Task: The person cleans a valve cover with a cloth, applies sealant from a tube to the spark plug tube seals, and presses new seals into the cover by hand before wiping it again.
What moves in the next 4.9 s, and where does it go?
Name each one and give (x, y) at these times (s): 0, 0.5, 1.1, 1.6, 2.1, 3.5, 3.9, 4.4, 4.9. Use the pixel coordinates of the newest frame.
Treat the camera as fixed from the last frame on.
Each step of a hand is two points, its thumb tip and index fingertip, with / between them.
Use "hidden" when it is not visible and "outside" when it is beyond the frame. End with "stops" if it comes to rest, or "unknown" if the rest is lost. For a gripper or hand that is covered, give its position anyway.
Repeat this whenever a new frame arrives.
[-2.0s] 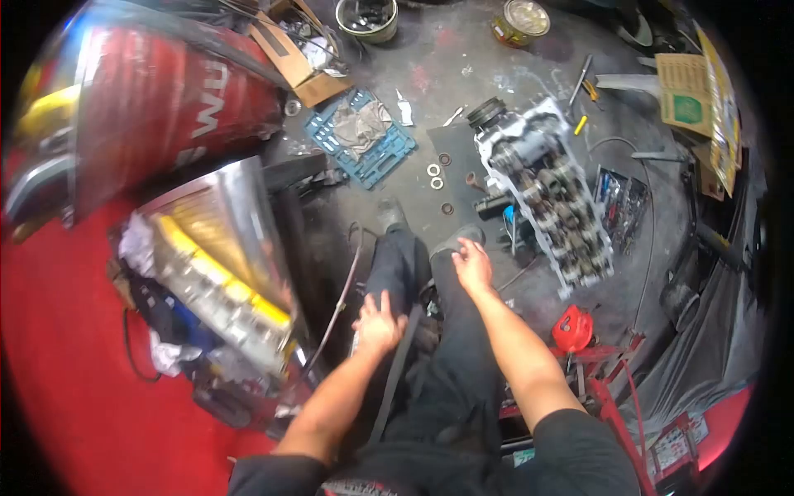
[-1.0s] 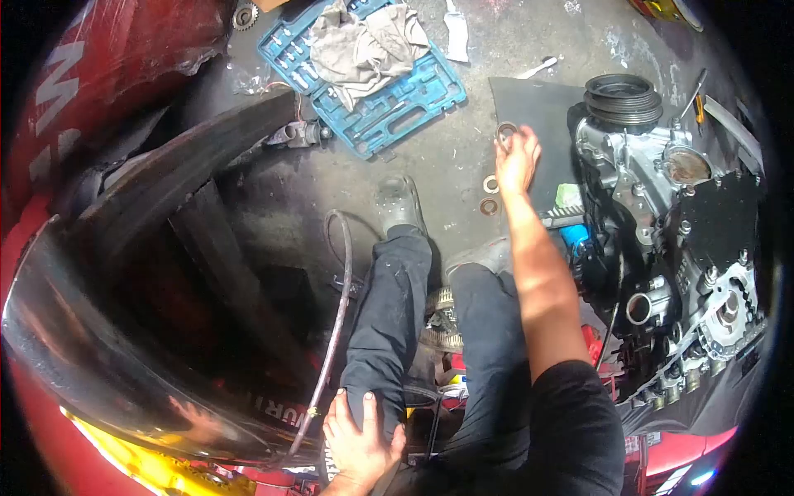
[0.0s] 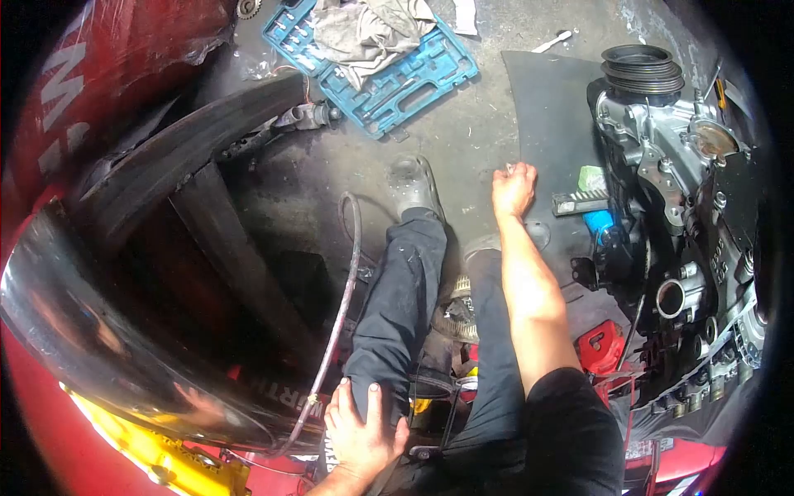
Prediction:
metal sprocket gear: (248, 6) (248, 6) (248, 6) (248, 6) (248, 6) (248, 6) (243, 10) outside (338, 200)
white ring washer: (510, 170) (507, 193) hidden hidden hidden hidden hidden hidden hidden
worn brown ring seal: (506, 188) (505, 187) (519, 186) (376, 79) outside hidden hidden hidden hidden
left hand: (399, 421)/(374, 385) (397, 422)/(371, 386) (402, 432)/(372, 399) (384, 434)/(347, 392) (358, 432)/(312, 380) (316, 394)/(240, 341) (309, 346)/(239, 292) (314, 367)/(241, 316) (390, 453)/(332, 394)
right hand: (502, 174)/(514, 168) (507, 201)/(513, 192) (519, 187)/(529, 191) (365, 82)/(381, 76) outside (227, 36)/(233, 22) (249, 10)/outside outside (292, 224)/(333, 180)

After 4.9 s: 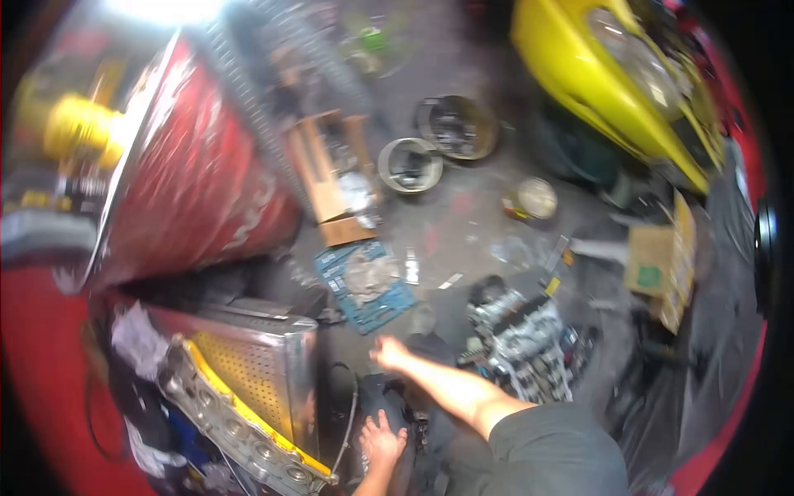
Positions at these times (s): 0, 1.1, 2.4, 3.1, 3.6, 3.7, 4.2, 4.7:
left hand: (404, 431)/(378, 412) (349, 441)/(363, 428) (541, 473)/(534, 465) (595, 457)/(587, 455) (575, 481)/(568, 481) (577, 478)/(570, 478) (678, 359)/(671, 361) (676, 312)/(675, 312)
right hand: (369, 354)/(378, 344) outside outside (639, 452)/(638, 446) (674, 395)/(673, 387) (681, 374)/(680, 364) (680, 304)/(681, 294) (694, 298)/(692, 299)

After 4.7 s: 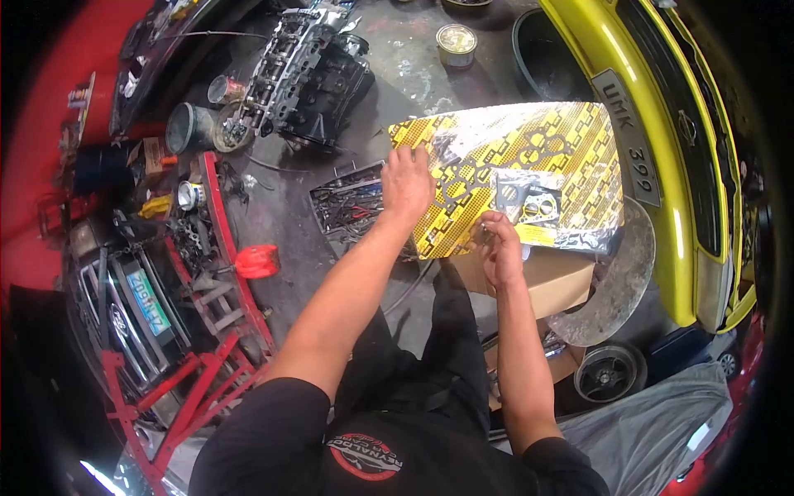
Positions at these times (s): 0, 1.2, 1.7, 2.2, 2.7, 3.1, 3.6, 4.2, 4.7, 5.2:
yellow gasket kit package: (506, 180) (507, 177) (510, 176) (511, 178) (510, 177) (512, 180) (512, 179) (510, 176) (499, 177) (519, 169)
stack of dark spark plug tube seals: (485, 231) (449, 163) (448, 169) (501, 193) (444, 155) (437, 150) (443, 154) (439, 149) (430, 177) (461, 203)
left hand: (429, 175)/(420, 151) (426, 166)/(420, 162) (412, 167)/(405, 155) (409, 162)/(407, 154) (416, 166)/(412, 157) (408, 170)/(407, 155) (410, 169)/(407, 157) (411, 177)/(399, 159) (416, 173)/(396, 161) (292, 360)/(280, 352)
right hand: (488, 219)/(485, 217) (449, 161)/(455, 152) (447, 164)/(454, 158) (494, 192)/(484, 193) (432, 167)/(446, 151) (417, 157)/(438, 151) (435, 165)/(448, 153) (424, 163)/(446, 146) (421, 188)/(431, 176) (467, 194)/(464, 196)

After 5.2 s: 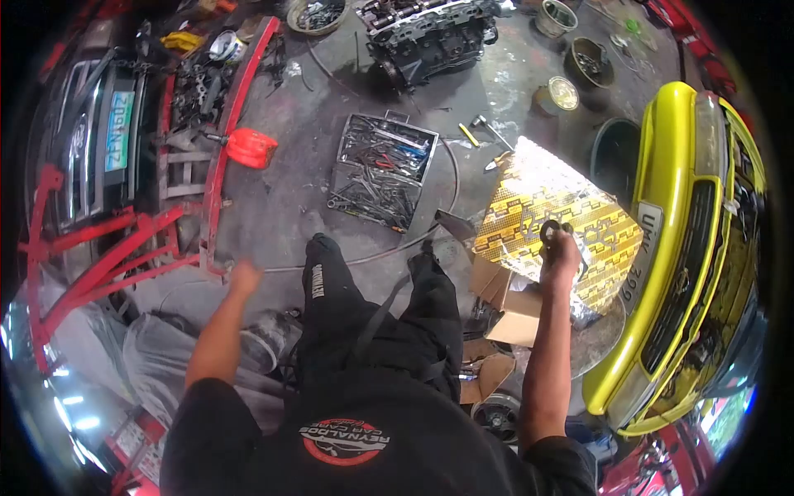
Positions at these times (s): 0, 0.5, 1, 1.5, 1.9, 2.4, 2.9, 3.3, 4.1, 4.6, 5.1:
stack of dark spark plug tube seals: (551, 233) (360, 276) (353, 296) (317, 151) outside (344, 1) outside outside outside hidden outside
left hand: (262, 271)/(250, 257) (204, 288)/(203, 290) (175, 262)/(175, 260) (158, 243)/(160, 244) (151, 124)/(156, 127) (193, 20)/(191, 21) outside outside unknown
right hand: (561, 231)/(554, 230) (357, 270)/(356, 266) (342, 284)/(346, 290) (299, 147)/(309, 156) outside outside outside outside unknown

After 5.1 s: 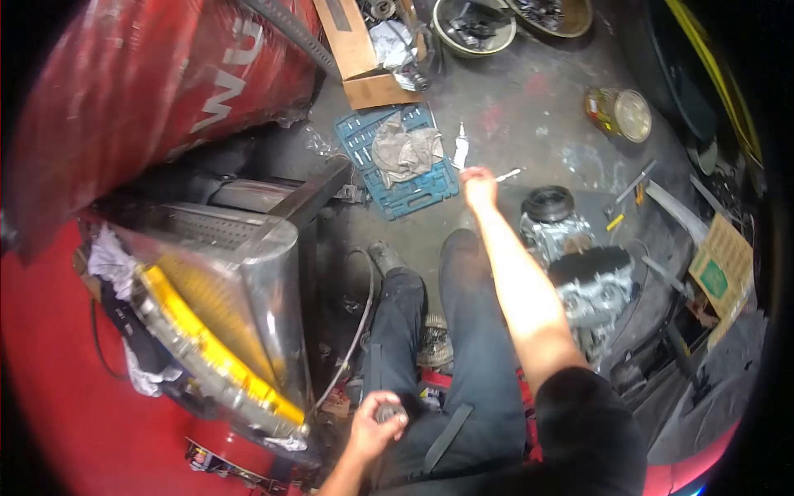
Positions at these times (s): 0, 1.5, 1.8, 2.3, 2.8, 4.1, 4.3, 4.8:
white sealant tube: (460, 150) (303, 390) (243, 426) (217, 418) (246, 438) (254, 434) (266, 456) (246, 479)
stack of dark spark plug tube seals: (388, 413) (213, 310) (213, 310) (213, 310) (203, 348) (215, 308) stops
single dark spark plug tube seal: hidden hidden hidden hidden (194, 383) (244, 448) (250, 470) outside
left hand: (405, 418)/(395, 402) (243, 437)/(226, 399) (219, 450)/(229, 446) (212, 439)/(216, 431) (233, 448)/(242, 446) (256, 459)/(255, 451) (259, 476)/(255, 466) outside
right hand: (459, 172)/(462, 171) (299, 434)/(303, 422) (256, 469)/(246, 447) (242, 364)/(221, 345) (184, 381)/(189, 372) (243, 456)/(246, 439) (243, 468)/(246, 463) outside/(237, 488)

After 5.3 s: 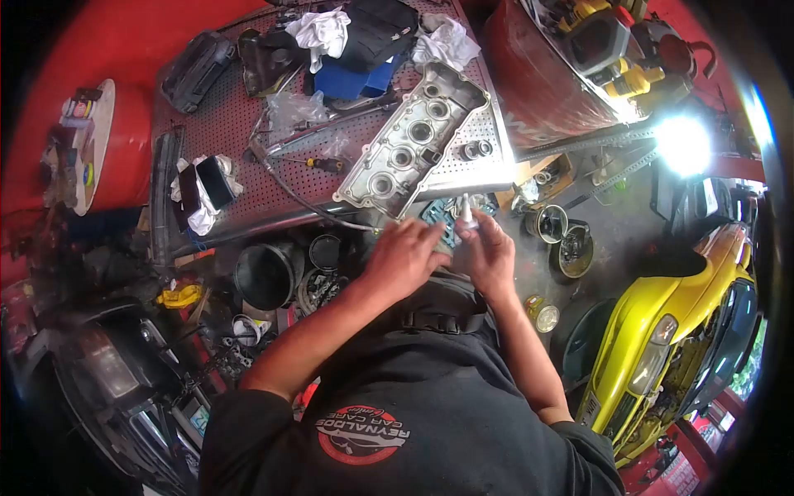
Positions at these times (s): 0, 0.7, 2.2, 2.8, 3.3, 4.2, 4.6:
white sealant tube: (466, 223) (445, 278) (359, 161) hidden hidden (310, 171) (310, 171)
single dark spark plug tube seal: hidden hidden (332, 153) hidden hidden (406, 168) (446, 212)
left hand: (442, 250)/(435, 235) (437, 277)/(425, 272) (336, 160)/(346, 140) (268, 176)/(267, 159) (292, 205)/(284, 194) (391, 190)/(387, 158) (440, 234)/(436, 196)
right hand: (464, 234)/(465, 216) (460, 281)/(447, 265) (360, 160)/(358, 157) (307, 176)/(305, 172) (304, 164)/(309, 157) (410, 181)/(418, 177) (450, 220)/(459, 214)

